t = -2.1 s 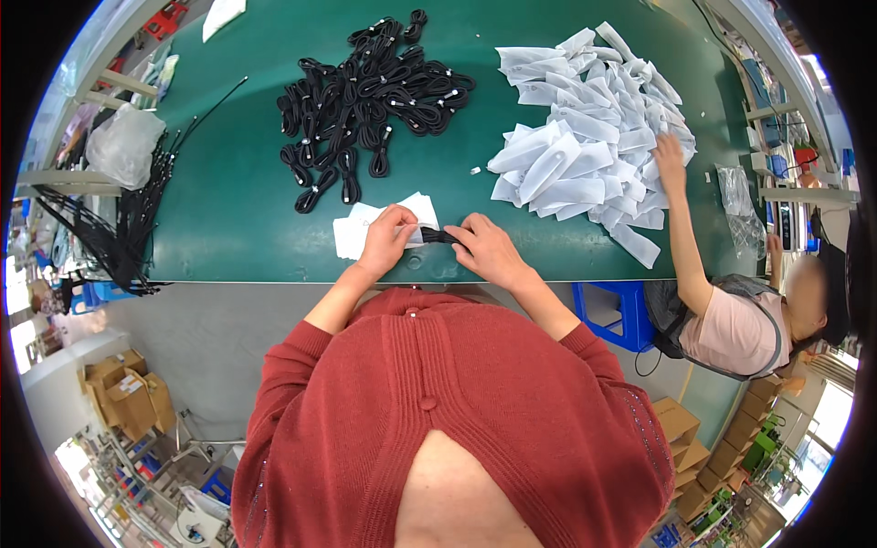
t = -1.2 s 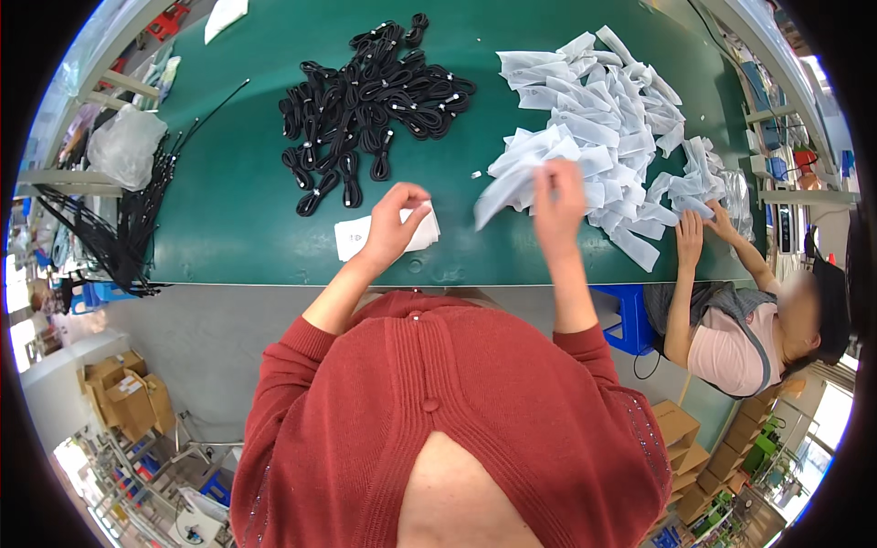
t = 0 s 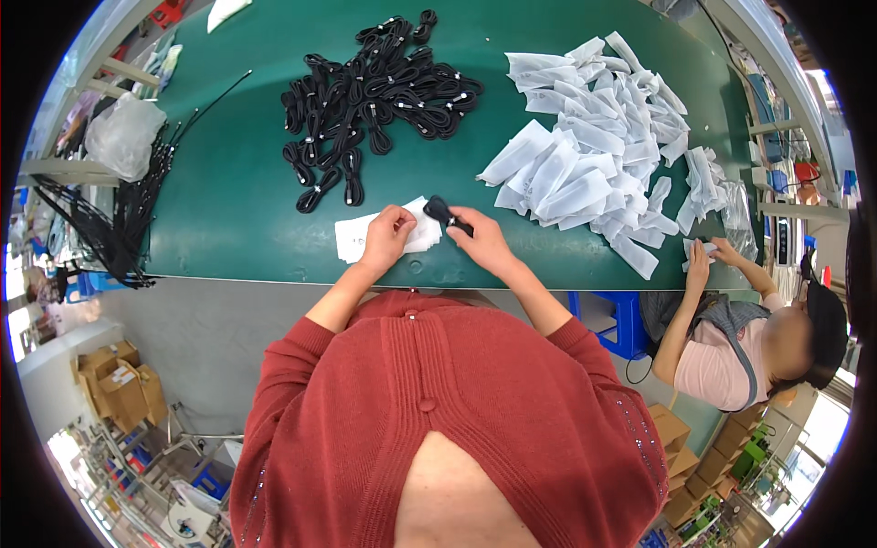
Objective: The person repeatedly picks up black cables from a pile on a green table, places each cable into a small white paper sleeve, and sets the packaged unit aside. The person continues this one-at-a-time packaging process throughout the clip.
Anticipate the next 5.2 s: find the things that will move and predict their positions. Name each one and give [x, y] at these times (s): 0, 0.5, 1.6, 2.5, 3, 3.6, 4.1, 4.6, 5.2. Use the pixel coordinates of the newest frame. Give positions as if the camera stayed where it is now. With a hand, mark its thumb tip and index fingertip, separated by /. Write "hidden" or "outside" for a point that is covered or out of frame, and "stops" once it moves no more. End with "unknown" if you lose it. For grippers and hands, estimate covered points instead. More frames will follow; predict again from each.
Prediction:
coiled black cable: [447, 216] [447, 246] [456, 208] hidden hidden hidden hidden hidden hidden
coiled black cable: [426, 121] [426, 121] [426, 121] [426, 121] [426, 121] [446, 142] [447, 229] [450, 242] hidden
white paper sleeve: [397, 227] [390, 215] [437, 209] [551, 149] hidden hidden hidden hidden hidden
white paper sleeve: hidden hidden hidden hidden hidden hidden [388, 228] [387, 222] [467, 192]
left hand: [412, 224]/[409, 221] [424, 237]/[425, 233] [445, 184]/[457, 187] [421, 245]/[421, 227] [420, 238]/[418, 230] [414, 224]/[409, 223] [407, 221]/[404, 219] [419, 239]/[419, 236] [435, 198]/[433, 189]
right hand: [450, 229]/[447, 211] [442, 238]/[442, 237] [460, 223]/[463, 211] [500, 171]/[512, 142] [532, 155]/[548, 137] [446, 164]/[456, 153] [462, 249]/[465, 233] [451, 251]/[452, 238] [491, 183]/[495, 179]

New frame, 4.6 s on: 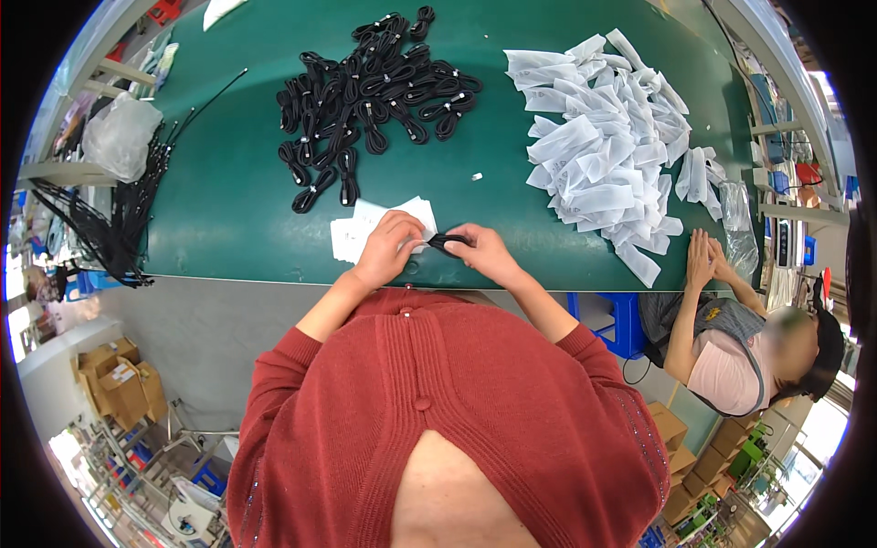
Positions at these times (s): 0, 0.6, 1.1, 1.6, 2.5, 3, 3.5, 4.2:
coiled black cable: [448, 122] [448, 122] [459, 118] [488, 180] [445, 250] hidden hidden hidden
coiled black cable: [440, 110] [440, 110] [440, 110] [460, 138] [451, 147] [451, 147] [450, 141] [435, 232]
white paper sleeve: [384, 222] [464, 193] [549, 169] [549, 169] [549, 169] hidden hidden hidden
white paper sleeve: hidden hidden hidden hidden [383, 227] [455, 170] [510, 157] [510, 157]
left hand: [415, 240]/[416, 237] [431, 199]/[429, 190] [413, 229]/[410, 219] [413, 232]/[408, 228] [419, 242]/[418, 236] [450, 186]/[450, 184] [415, 235]/[414, 222] [407, 221]/[404, 219]
right hand: [448, 252]/[449, 239] [488, 184]/[493, 180] [442, 142]/[454, 122] [501, 185]/[498, 186] [450, 241]/[441, 245] [526, 178]/[525, 169] [436, 168]/[440, 151] [445, 244]/[445, 229]

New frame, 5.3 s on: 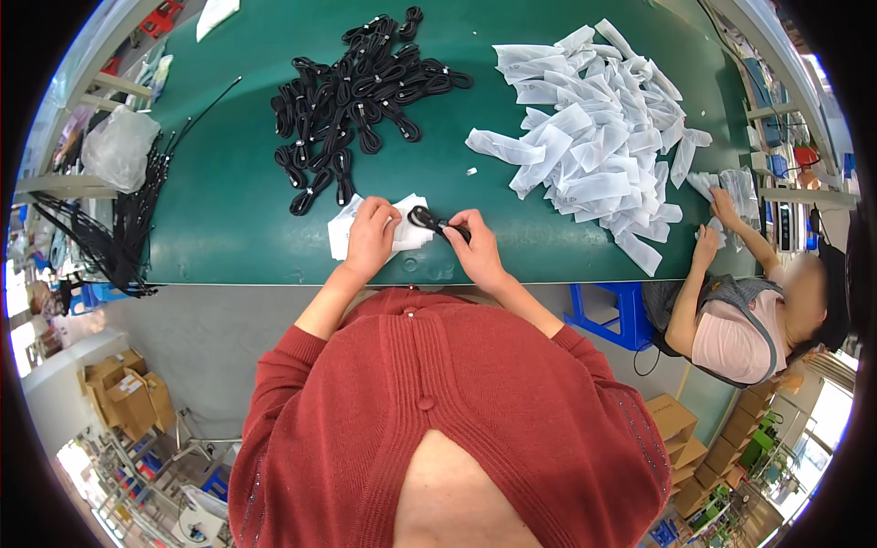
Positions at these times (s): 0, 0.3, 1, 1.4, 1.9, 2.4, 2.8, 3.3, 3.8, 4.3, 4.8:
coiled black cable: [403, 123] [403, 123] [403, 123] [403, 123] [403, 123] [403, 123] [414, 128] [451, 221] [448, 234] [443, 239] hidden
white paper sleeve: [370, 222] [369, 224] [379, 219] [387, 199] [428, 198] [548, 139] [540, 138] [540, 138] [540, 138] [540, 138] hidden
white paper sleeve: hidden hidden hidden hidden hidden hidden hidden [383, 230] [382, 228] [390, 223] [497, 183]
left hand: [393, 217]/[393, 215] [392, 223]/[389, 221] [406, 217]/[403, 214] [412, 227]/[409, 224] [423, 201]/[421, 202] [412, 238]/[408, 224] [410, 227]/[406, 224] [411, 228]/[408, 223] [408, 224]/[404, 221] [418, 229]/[416, 225] [425, 211]/[422, 199]
right hand: [448, 229]/[453, 221] [442, 241]/[443, 219] [448, 248]/[437, 229] [441, 235]/[435, 229] [436, 217]/[441, 190] [493, 144]/[497, 120] [424, 148]/[425, 135] [465, 234]/[468, 220] [464, 244]/[462, 231] [442, 236]/[439, 223] [522, 169]/[525, 158]

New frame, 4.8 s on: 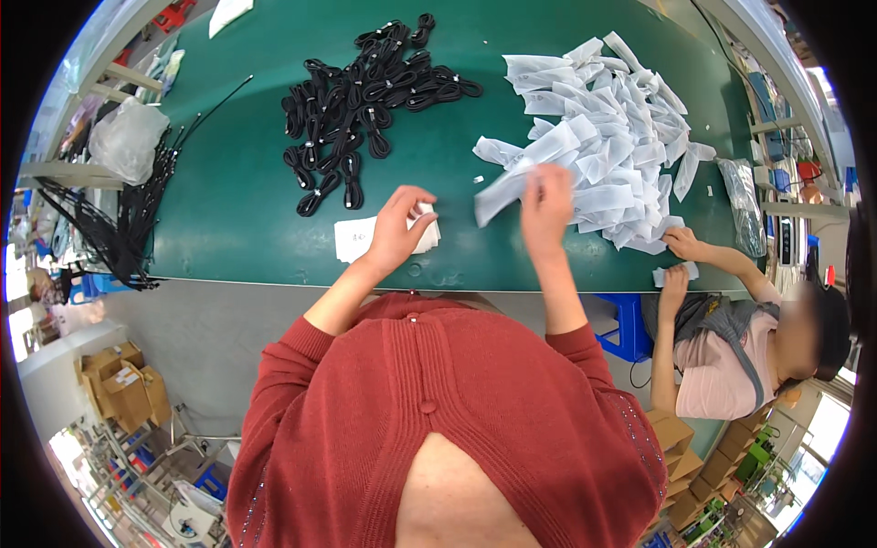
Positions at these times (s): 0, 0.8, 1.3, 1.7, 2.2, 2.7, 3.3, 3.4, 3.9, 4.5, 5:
coiled black cable: [377, 141] [431, 167] [441, 170] [441, 225] [446, 243] [447, 238] [437, 251] [438, 245] [430, 195] hidden hidden
white paper sleeve: [504, 192] [540, 180] [540, 180] [540, 180] [540, 180] [540, 180] [540, 180] [540, 180] [540, 180] hidden hidden
white paper sleeve: hidden hidden hidden [388, 234] [386, 232] [385, 232] [385, 236] [392, 235] [422, 215] [519, 165] [540, 181]
left hand: [432, 217]/[429, 205] [416, 232]/[412, 229] [418, 234]/[415, 230] [412, 231]/[407, 227] [409, 240]/[409, 233] [405, 237]/[404, 234] [411, 238]/[410, 235] [411, 234]/[409, 229] [414, 186]/[419, 186] [412, 223]/[409, 214] [421, 240]/[418, 235]
right hand: [529, 179]/[533, 168] [426, 184]/[432, 171] [448, 182]/[451, 171] [456, 230]/[450, 224] [453, 228]/[446, 245] [449, 245]/[452, 232] [439, 245]/[437, 236] [437, 248]/[433, 231] [437, 219]/[435, 194] [552, 170]/[556, 158] [372, 190]/[354, 176]

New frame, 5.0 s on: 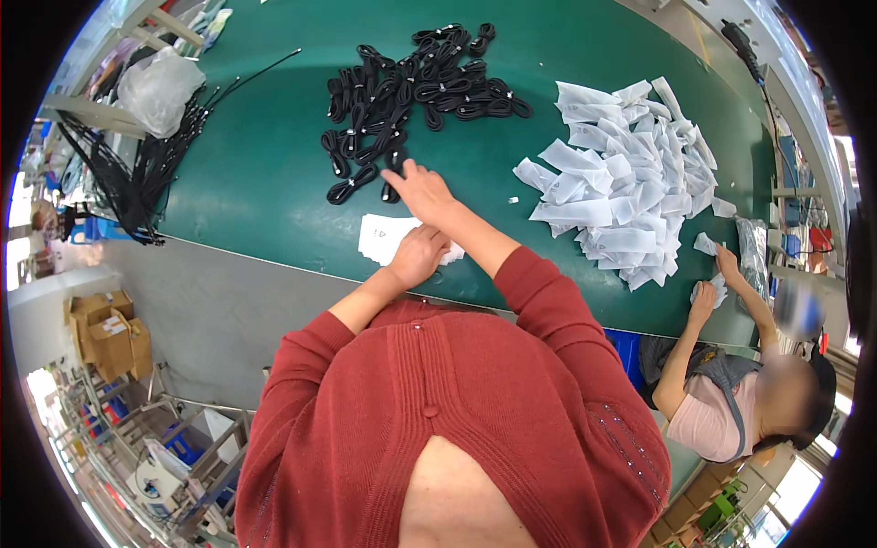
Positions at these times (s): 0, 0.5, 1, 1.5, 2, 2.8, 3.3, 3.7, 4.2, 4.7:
coiled black cable: [393, 178] [474, 199] [475, 243] [469, 256] [467, 247] hidden hidden hidden hidden hidden
coiled black cable: [352, 184] [352, 184] [352, 184] [352, 184] [352, 184] [352, 184] [425, 168] [475, 234] [469, 263] hidden
white paper sleeve: hidden hidden [409, 237] [410, 236] [435, 238] [544, 210] [544, 210] [544, 210] [544, 210] hidden
white paper sleeve: hidden hidden hidden hidden hidden hidden hidden [409, 237] [415, 233] [521, 188]
left hand: [444, 248]/[443, 242] [438, 241]/[434, 236] [435, 241]/[432, 237] [437, 245]/[436, 242] [439, 239]/[438, 235] [444, 253]/[445, 238] [447, 250]/[445, 240] [436, 240]/[435, 235] [446, 246]/[444, 243] [509, 197]/[511, 194]
right hand: [404, 190]/[387, 172] [483, 208]/[479, 199] [474, 251]/[476, 237] [470, 253]/[463, 252] [466, 259]/[465, 236] [439, 182]/[432, 169] [435, 187]/[442, 174] [486, 246]/[488, 241] [470, 262]/[469, 258] [564, 197]/[567, 186]

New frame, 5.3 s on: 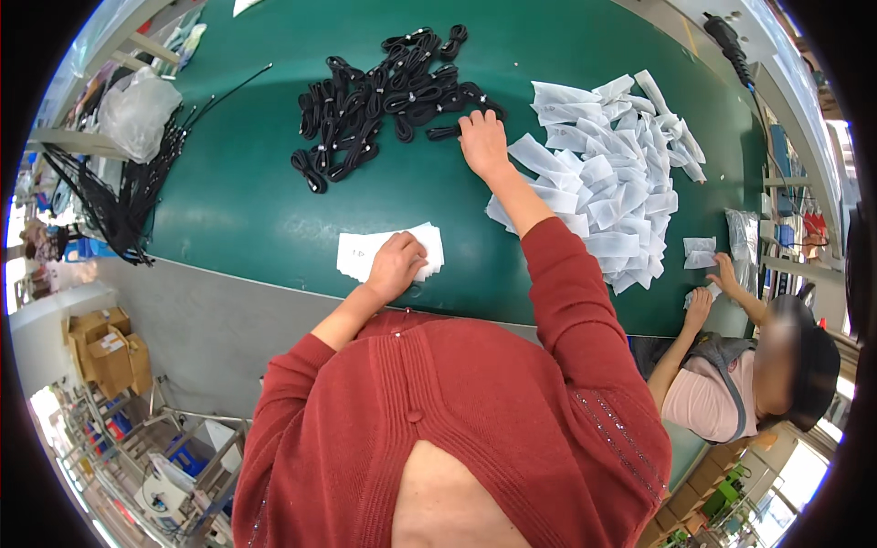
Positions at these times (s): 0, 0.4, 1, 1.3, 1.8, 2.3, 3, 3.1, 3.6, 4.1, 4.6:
coiled black cable: [447, 132] [445, 213] [447, 264] [443, 275] [439, 255] hidden hidden hidden hidden hidden hidden
coiled black cable: [484, 101] [484, 101] [484, 101] [484, 101] [484, 101] [484, 101] [461, 143] [454, 184] [455, 264] [449, 272] [451, 259]
white paper sleeve: hidden hidden [388, 250] [388, 245] [424, 242] [531, 194] [488, 161] stops
white paper sleeve: hidden hidden hidden hidden hidden hidden hidden hidden [394, 247] [390, 247] [421, 253]
left hand: [423, 261]/[421, 254] [415, 249]/[413, 247] [417, 252]/[415, 248] [417, 257]/[415, 253] [421, 234]/[420, 233] [421, 244]/[418, 231] [420, 247]/[416, 246] [419, 246]/[415, 244] [416, 244]/[413, 241] [423, 257]/[421, 256] [436, 245]/[433, 244]
right hand: [463, 136]/[463, 123] [447, 228]/[453, 221] [449, 274]/[451, 271] [442, 282]/[447, 265] [439, 266]/[441, 244] [551, 182]/[555, 171] [475, 150]/[476, 144] [473, 197]/[471, 189] [473, 273]/[468, 261] [464, 266]/[452, 266] [455, 259]/[453, 240]

